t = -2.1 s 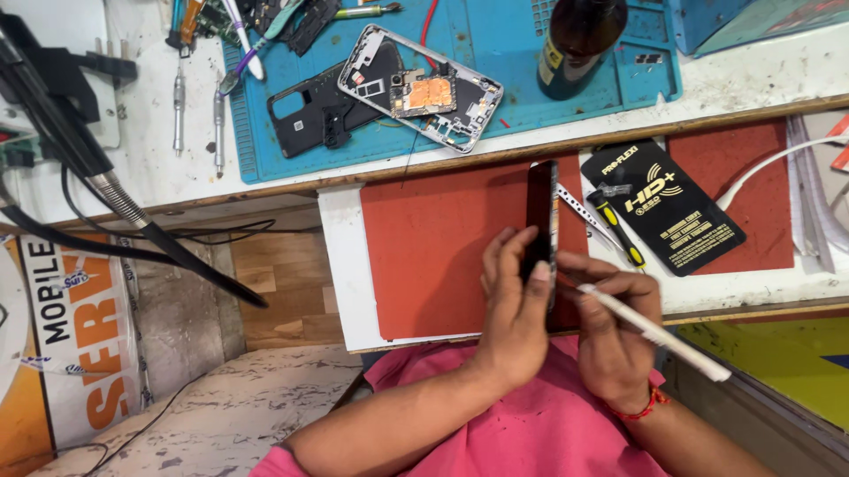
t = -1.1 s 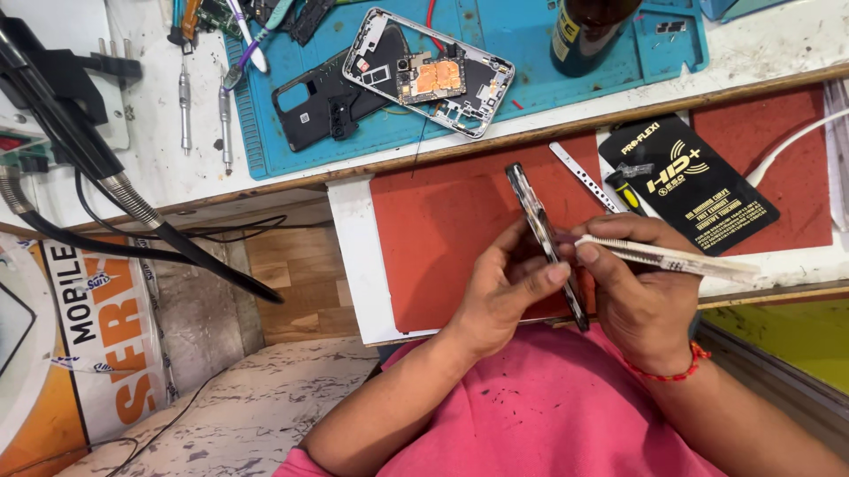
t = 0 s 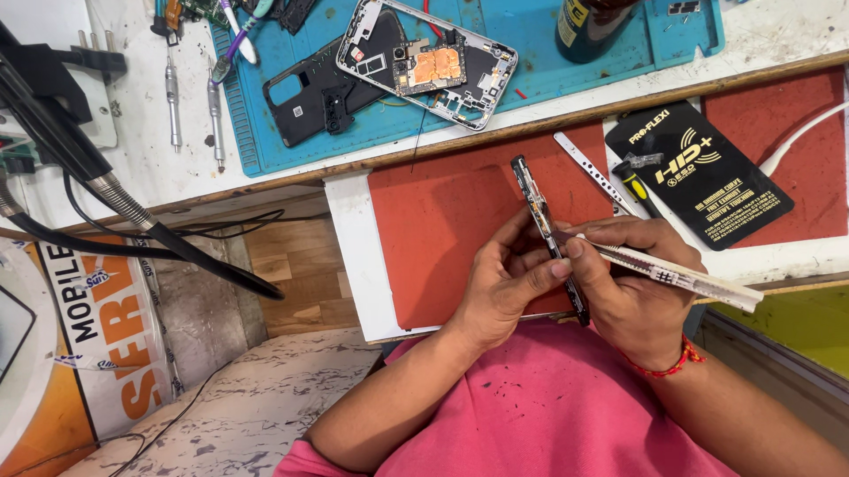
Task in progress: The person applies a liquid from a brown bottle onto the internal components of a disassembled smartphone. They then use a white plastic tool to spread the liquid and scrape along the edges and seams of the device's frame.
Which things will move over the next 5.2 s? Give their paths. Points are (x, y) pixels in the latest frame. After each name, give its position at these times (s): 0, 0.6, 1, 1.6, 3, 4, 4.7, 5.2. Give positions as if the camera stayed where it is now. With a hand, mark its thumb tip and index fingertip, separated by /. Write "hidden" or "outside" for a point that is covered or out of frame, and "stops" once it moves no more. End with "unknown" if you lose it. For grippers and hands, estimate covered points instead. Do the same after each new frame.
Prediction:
disassembled smartphone with battery: (550, 241) (553, 243) (552, 242) (552, 244) (557, 251) (563, 245) (569, 252) (572, 256)
white plastic cutter tool: (666, 273) (668, 287) (666, 291) (668, 245) (653, 313) (666, 290) (645, 307) (634, 300)
left hand: (558, 266)/(553, 210) (564, 274)/(548, 204) (565, 273)/(545, 204) (570, 277)/(556, 213) (570, 279)/(542, 202) (578, 276)/(552, 204) (580, 284)/(549, 211) (574, 290)/(557, 215)
right hand: (577, 242)/(600, 234) (580, 250)/(609, 242) (577, 248)/(605, 245) (582, 240)/(594, 236) (597, 298)/(593, 273) (607, 268)/(600, 253) (601, 289)/(591, 264) (583, 281)/(590, 266)

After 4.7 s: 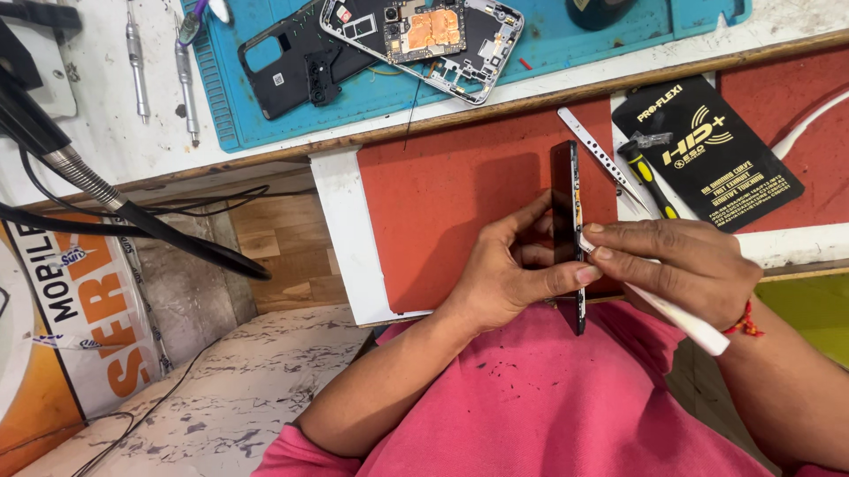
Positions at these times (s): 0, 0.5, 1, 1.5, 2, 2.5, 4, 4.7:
disassembled smartphone with battery: (573, 236) (576, 240) (570, 241) (569, 242) (562, 241) (569, 242) (565, 243) (552, 245)
white plastic cutter tool: (653, 297) (642, 288) (631, 277) (680, 278) (696, 261) (670, 285) (749, 200) (708, 185)
left hand: (585, 271)/(552, 191) (577, 277)/(560, 195) (575, 277)/(565, 198) (575, 280)/(564, 191) (576, 284)/(553, 183) (582, 286)/(560, 189) (575, 284)/(566, 188) (558, 277)/(544, 195)
right hand: (606, 276)/(597, 250) (587, 268)/(596, 253) (583, 259)/(589, 243) (616, 242)/(645, 235) (654, 248)/(654, 241) (595, 260)/(592, 231) (767, 185)/(690, 201) (712, 186)/(658, 154)

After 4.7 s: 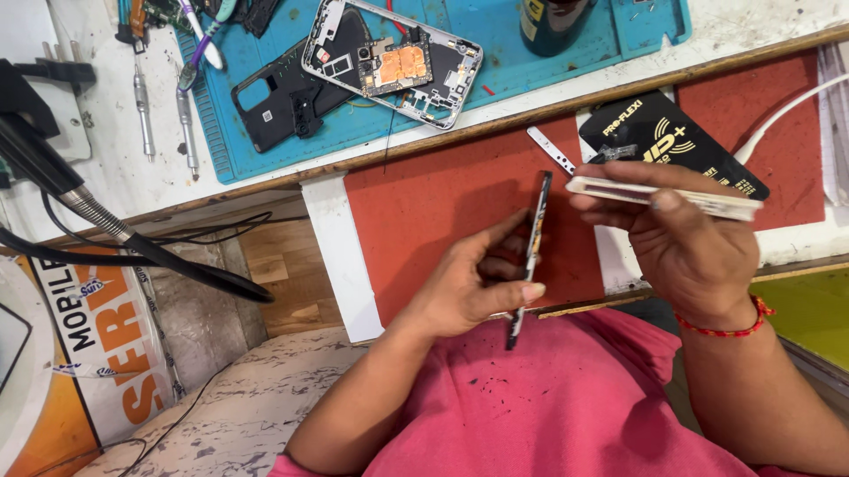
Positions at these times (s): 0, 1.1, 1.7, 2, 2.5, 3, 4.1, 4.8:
disassembled smartphone with battery: (531, 260) (502, 233) (486, 232) (488, 232) (503, 238) stops
white plastic cutter tool: (663, 197) (695, 169) (659, 149) (676, 188) (653, 249) (645, 253) (638, 257) (643, 237)
left hand: (535, 290)/(523, 212) (490, 239)/(498, 215) (495, 239)/(491, 218) (493, 237)/(489, 216) (496, 245)/(493, 226) stops
right hand: (667, 198)/(617, 170) (617, 195)/(633, 179) (592, 180)/(601, 166) (596, 192)/(621, 180) (587, 216)/(622, 214) (579, 216)/(612, 215) (575, 209)/(598, 221) (608, 212)/(622, 207)

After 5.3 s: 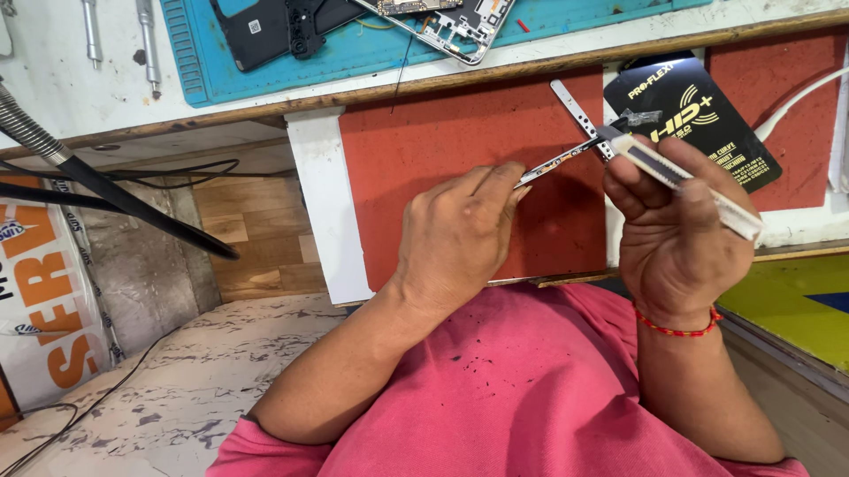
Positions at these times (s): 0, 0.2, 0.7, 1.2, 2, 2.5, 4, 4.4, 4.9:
white plastic cutter tool: (681, 183) (710, 209) (677, 217) (675, 218) (668, 200) (652, 175) (639, 228) (610, 232) (617, 220)
right hand: (704, 182)/(673, 145) (676, 188)/(691, 177) (617, 169)/(624, 163) (604, 165)/(626, 170) (601, 158)/(620, 156) (606, 160)/(616, 149) (602, 162)/(614, 135) (584, 165)/(573, 150) (583, 175)/(574, 154)

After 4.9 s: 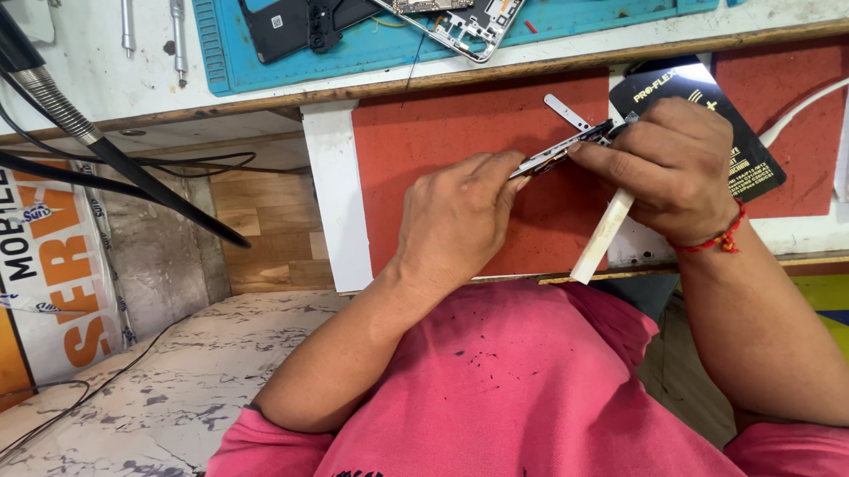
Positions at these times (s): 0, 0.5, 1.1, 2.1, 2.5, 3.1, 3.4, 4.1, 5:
disassembled smartphone with battery: (523, 170) (521, 169) (492, 201) (522, 191) (528, 194) (525, 195) (527, 189) (466, 209) (454, 195)
white plastic cutter tool: (617, 212) (609, 205) (744, 156) (619, 181) (599, 188) (593, 169) (594, 156) (595, 199) (551, 201)
left hand: (517, 177)/(519, 159) (518, 175)/(520, 157) (494, 193)/(501, 166) (510, 198)/(519, 182) (509, 196)/(522, 183) (509, 193)/(523, 181) (512, 192)/(524, 177) (467, 204)/(484, 177) (469, 241)/(451, 167)
right hand: (585, 168)/(576, 147) (589, 164)/(576, 144) (697, 137)/(651, 151) (606, 177)/(612, 158) (585, 176)/(592, 174) (584, 161)/(591, 162) (585, 149)/(589, 148) (596, 212)/(582, 195) (538, 204)/(541, 196)

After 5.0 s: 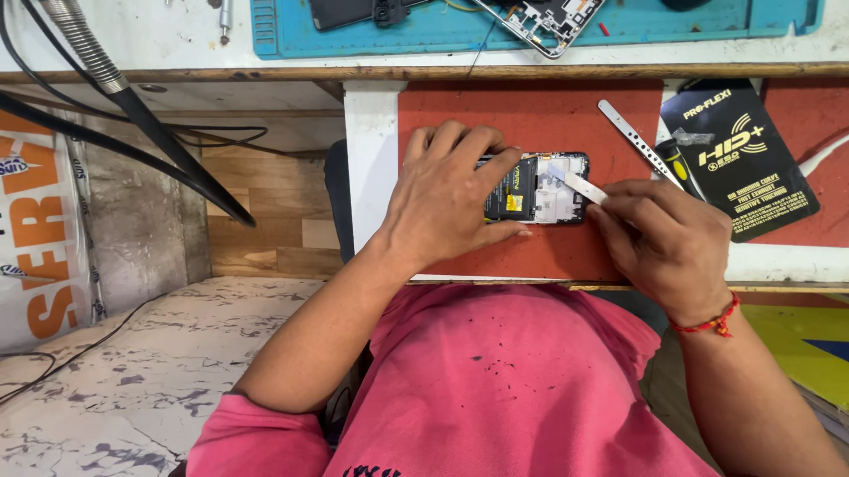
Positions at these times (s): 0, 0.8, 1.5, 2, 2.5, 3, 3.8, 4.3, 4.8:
white plastic cutter tool: (610, 203) (566, 168) (567, 174) stops
right hand: (593, 205)/(602, 196) (578, 188)/(571, 166) (575, 190)/(573, 175) (585, 193)/(570, 180) (586, 195)/(575, 176) (586, 190)/(579, 173) (586, 198)/(577, 175) (585, 195)/(579, 177) (582, 193)/(583, 183)

